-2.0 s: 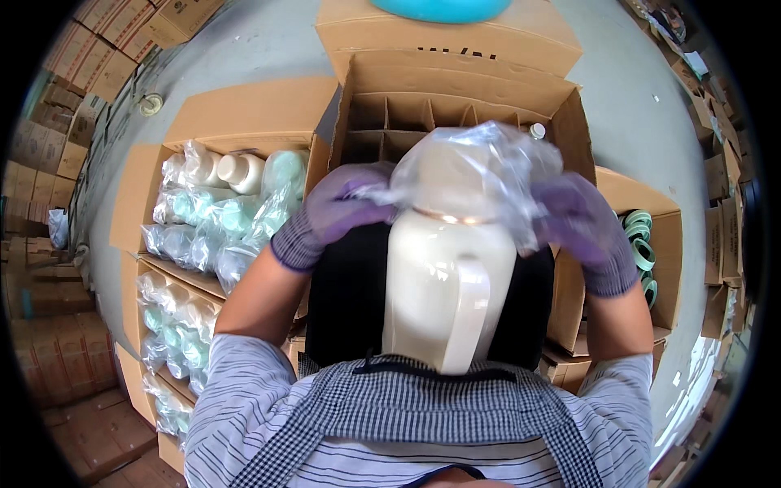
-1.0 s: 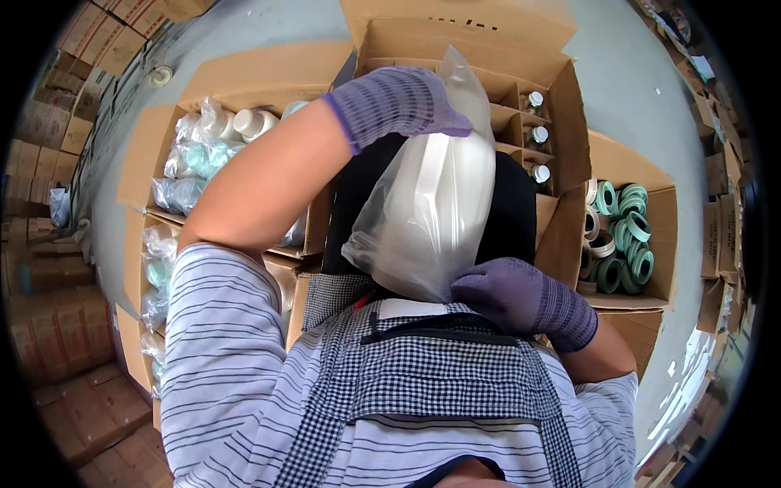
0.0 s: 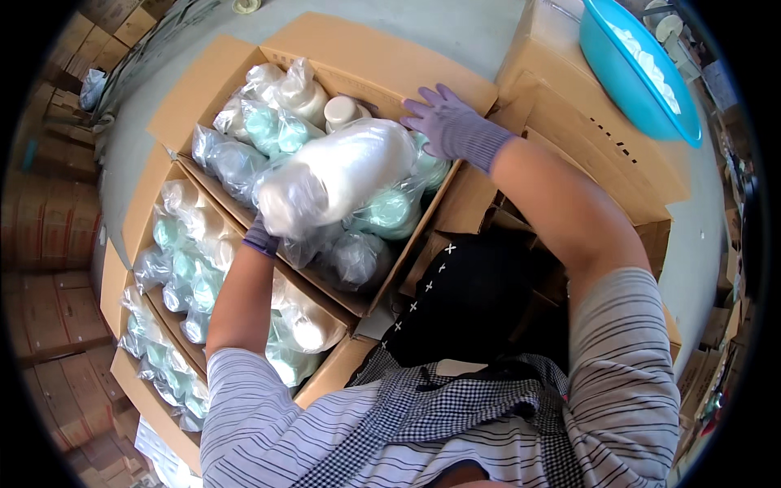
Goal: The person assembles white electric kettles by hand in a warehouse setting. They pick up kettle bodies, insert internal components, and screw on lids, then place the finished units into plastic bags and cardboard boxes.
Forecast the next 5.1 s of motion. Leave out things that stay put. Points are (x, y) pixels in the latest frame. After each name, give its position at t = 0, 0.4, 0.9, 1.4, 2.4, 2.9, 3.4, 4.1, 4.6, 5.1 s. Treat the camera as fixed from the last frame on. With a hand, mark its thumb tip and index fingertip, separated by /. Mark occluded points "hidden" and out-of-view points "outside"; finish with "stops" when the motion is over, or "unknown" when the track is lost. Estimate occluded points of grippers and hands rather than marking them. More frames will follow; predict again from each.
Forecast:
white thermos jug with beige cap: (342, 173) (323, 159) (377, 149) (371, 132) stops
clear plastic bag: (336, 177) (318, 157) (380, 155) (371, 125) stops
white thermos shell with handle: (350, 118) (350, 118) (350, 118) (350, 118) (333, 113) (319, 82) (399, 296) (447, 291) (466, 340) (407, 214)
beige cup cap: (339, 111) (339, 111) (339, 111) (339, 111) (299, 91) (269, 77) (309, 268) hidden hidden hidden
silver glass vacuum liner: (611, 270) (611, 270) (611, 270) (611, 270) (611, 270) (611, 270) (611, 270) (604, 265) (649, 285) (550, 358)
left hand: (301, 196)/(299, 171) (299, 181)/(285, 154) (364, 188)/(351, 179) (392, 165)/(387, 158) (340, 98)/(316, 86) (291, 88)/(252, 57) (327, 261)/(327, 248) (430, 267)/(413, 221) (540, 319)/(531, 249) (453, 196)/(435, 173)
right hand: (430, 140)/(408, 115) (556, 271)/(560, 237) (532, 314)/(536, 285) (529, 313)/(533, 285) (523, 319)/(528, 287) (561, 278)/(563, 248) (471, 369)/(465, 352) (603, 258)/(606, 256) (659, 328)/(667, 318) (588, 416)/(612, 358)

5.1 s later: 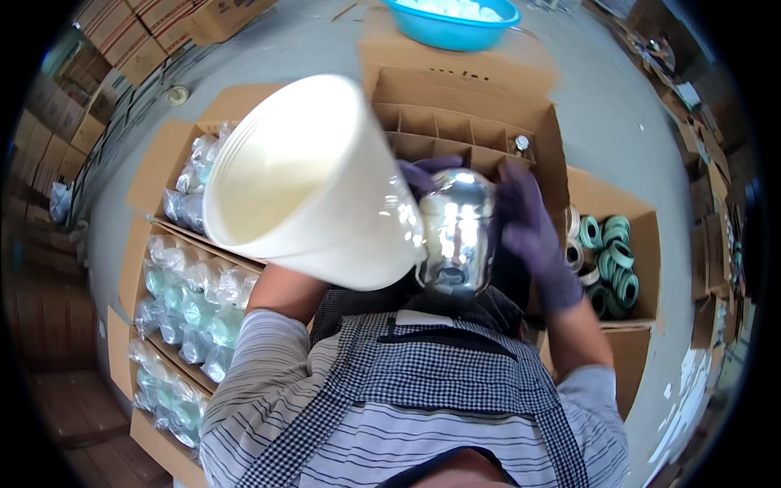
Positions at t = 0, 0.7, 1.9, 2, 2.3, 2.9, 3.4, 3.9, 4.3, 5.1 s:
white thermos shell with handle: (315, 189) (436, 267) (542, 282) (543, 282) (548, 284) (556, 311) (531, 245) (525, 244) (549, 257) (537, 265)
beige cup cap: hidden (264, 241) (264, 241) (264, 241) (264, 241) (264, 241) (264, 241) (264, 241) (259, 244) (478, 225)
silver glass vacuum liner: (456, 232) (528, 291) hidden hidden hidden hidden (509, 233) (504, 238) (527, 242) hidden
left hand: (339, 164)/(327, 158) (393, 221)/(401, 204) (487, 318)/(491, 213) (485, 320)/(490, 216) (480, 322)/(487, 223) (458, 339)/(488, 258) (470, 271)/(472, 163) (488, 252)/(497, 182) (251, 247)/(240, 243) (457, 221)/(457, 184)
right hand: (505, 242)/(498, 191) (556, 317)/(557, 268) unknown

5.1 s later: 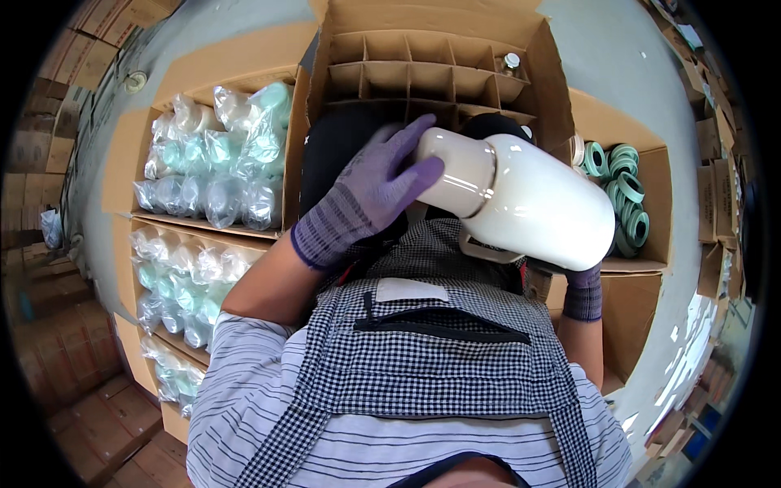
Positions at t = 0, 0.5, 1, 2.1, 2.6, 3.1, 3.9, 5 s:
white thermos shell with handle: (539, 204) (539, 226) (543, 216) (467, 198) (485, 191) (481, 227) stops
beige cup cap: (454, 171) (481, 210) (498, 184) hidden hidden hidden hidden hidden
silver glass vacuum liner: hidden hidden hidden (490, 178) hidden hidden (573, 246) (573, 246)
beige threaded base with black center: hidden hidden hidden (566, 187) (596, 171) (622, 148) (485, 71) (481, 71)
left hand: (428, 166)/(426, 116) (447, 228)/(496, 219) (453, 208)/(469, 123) (399, 142)/(398, 152) (417, 160)/(417, 156) (434, 191)/(443, 171) (475, 94)/(477, 63) (458, 80)/(464, 58)
right hand: (558, 219)/(574, 191) (541, 243)/(556, 197) (528, 250)/(535, 200) (569, 177)/(583, 177) (622, 175)/(605, 166) (682, 178)/(653, 136) (491, 101)/(492, 65) (492, 98)/(501, 64)

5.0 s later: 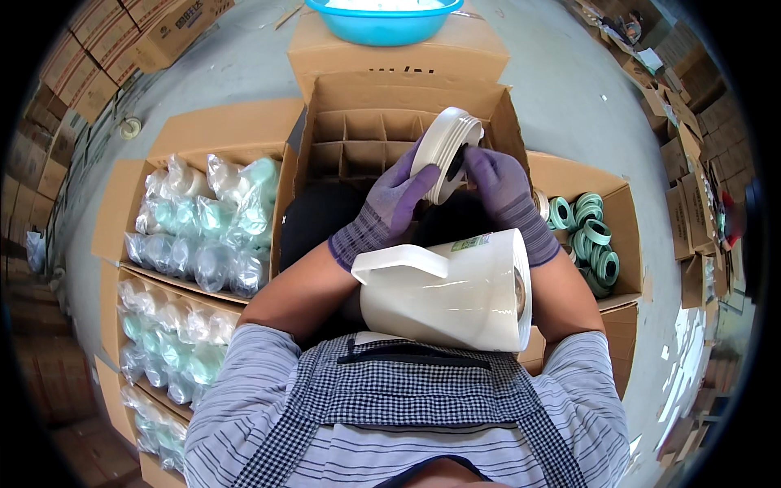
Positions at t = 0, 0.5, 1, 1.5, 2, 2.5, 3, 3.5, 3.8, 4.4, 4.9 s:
white thermos shell with handle: (445, 293) (445, 293) (445, 293) (445, 293) (445, 293) (445, 293) (453, 296) (450, 325) (443, 328) (446, 304) (450, 315)
beige cup cap: hidden hidden hidden (351, 300) hidden hidden hidden (347, 322) (332, 320) (338, 323) (345, 326)
beige threaded base with black center: (447, 154) (446, 156) (451, 155) (456, 171) (461, 201) (470, 181) (551, 291) (554, 320) (549, 333) (550, 283) (559, 307)
left hand: (426, 166)/(432, 143) (425, 164)/(433, 143) (422, 161)/(433, 143) (435, 191)/(438, 149) (420, 155)/(447, 171) (423, 129)/(429, 140) (392, 251)/(402, 245) (409, 262)/(429, 257) (402, 277)/(414, 265) (380, 249)/(388, 232) (387, 255)/(393, 239)
right hand: (457, 177)/(465, 144) (445, 180)/(467, 135) (448, 198)/(460, 176) (529, 139)/(507, 125) (530, 196)/(469, 162) (537, 170)/(489, 149) (539, 371)/(569, 232) (524, 397)/(576, 253) (524, 392)/(556, 272) (551, 328)/(549, 227) (539, 374)/(571, 211)

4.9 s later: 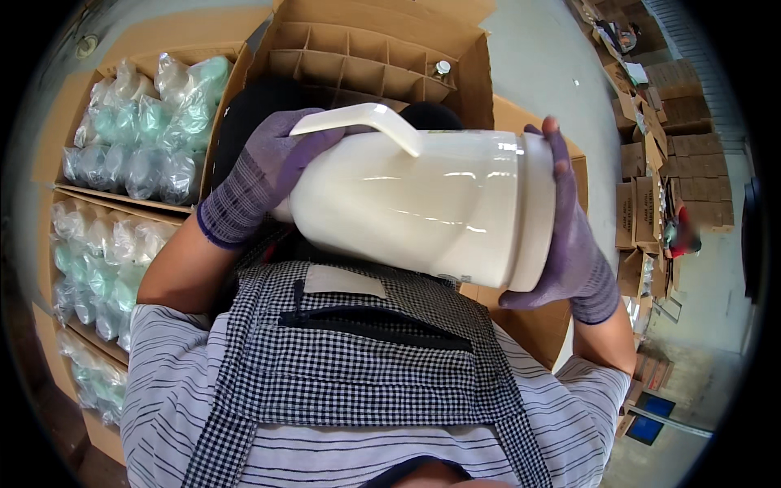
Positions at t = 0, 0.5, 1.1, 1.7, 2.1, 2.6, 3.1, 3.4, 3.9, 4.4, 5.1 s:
white thermos shell with handle: (409, 205) (418, 147) (411, 183) (420, 194) (392, 173) (419, 152) (396, 223) (366, 221) (364, 220) (404, 183) (436, 167)
beige cup cap: (283, 210) (253, 120) (286, 206) (288, 191) (285, 187) hidden hidden hidden hidden hidden hidden
beige threaded base with black center: (532, 212) (528, 177) (535, 185) (561, 202) (502, 182) (523, 186) (488, 234) (444, 231) (451, 249) (482, 207) (468, 217)
left hand: (341, 137)/(348, 126) (353, 129)/(368, 92) (364, 143)/(373, 132) (368, 132)/(378, 116) (354, 127)/(357, 117) (389, 112)/(395, 93) (364, 175)/(376, 156) (333, 161)/(344, 160) (356, 151)/(370, 153) (329, 138)/(338, 130) (349, 118)/(354, 113)
right hand: (506, 288)/(550, 120) (562, 146)/(509, 120) (506, 243)/(531, 93) (515, 309)/(580, 108) (500, 216)/(501, 141) (522, 188)/(512, 152) (441, 294)/(501, 169) (414, 292)/(470, 164) (482, 284)/(489, 227) (485, 225)/(494, 212) (478, 238)/(474, 218)

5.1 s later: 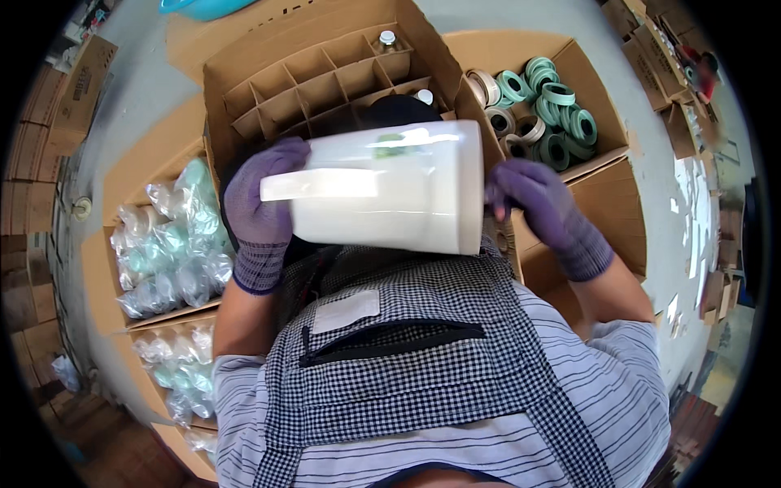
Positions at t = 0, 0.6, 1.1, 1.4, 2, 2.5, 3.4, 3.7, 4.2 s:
white thermos shell with handle: (378, 189) (373, 193) (384, 178) (351, 195) (379, 177) (345, 193) (341, 175) (340, 174) (354, 185)
beige cup cap: hidden hidden (246, 168) (239, 178) (224, 199) hidden hidden hidden hidden
beige threaded base with black center: (471, 187) (470, 183) (481, 191) (446, 191) (494, 175) (444, 187) (439, 175) (441, 158) (443, 161)
left hand: (296, 176)/(301, 165) (281, 190)/(291, 182) (337, 221)/(334, 212) (274, 190)/(284, 178) (344, 248)/(331, 235) (269, 190)/(275, 179) (259, 189)/(259, 180) (253, 194)/(261, 169) (274, 189)/(286, 182)
right hand: (490, 204)/(480, 181) (485, 200)/(492, 162) (456, 205)/(447, 189) (476, 210)/(482, 158) (456, 205)/(444, 180) (470, 194)/(477, 141) (453, 164)/(439, 176) (464, 188)/(470, 139) (460, 183)/(457, 141)

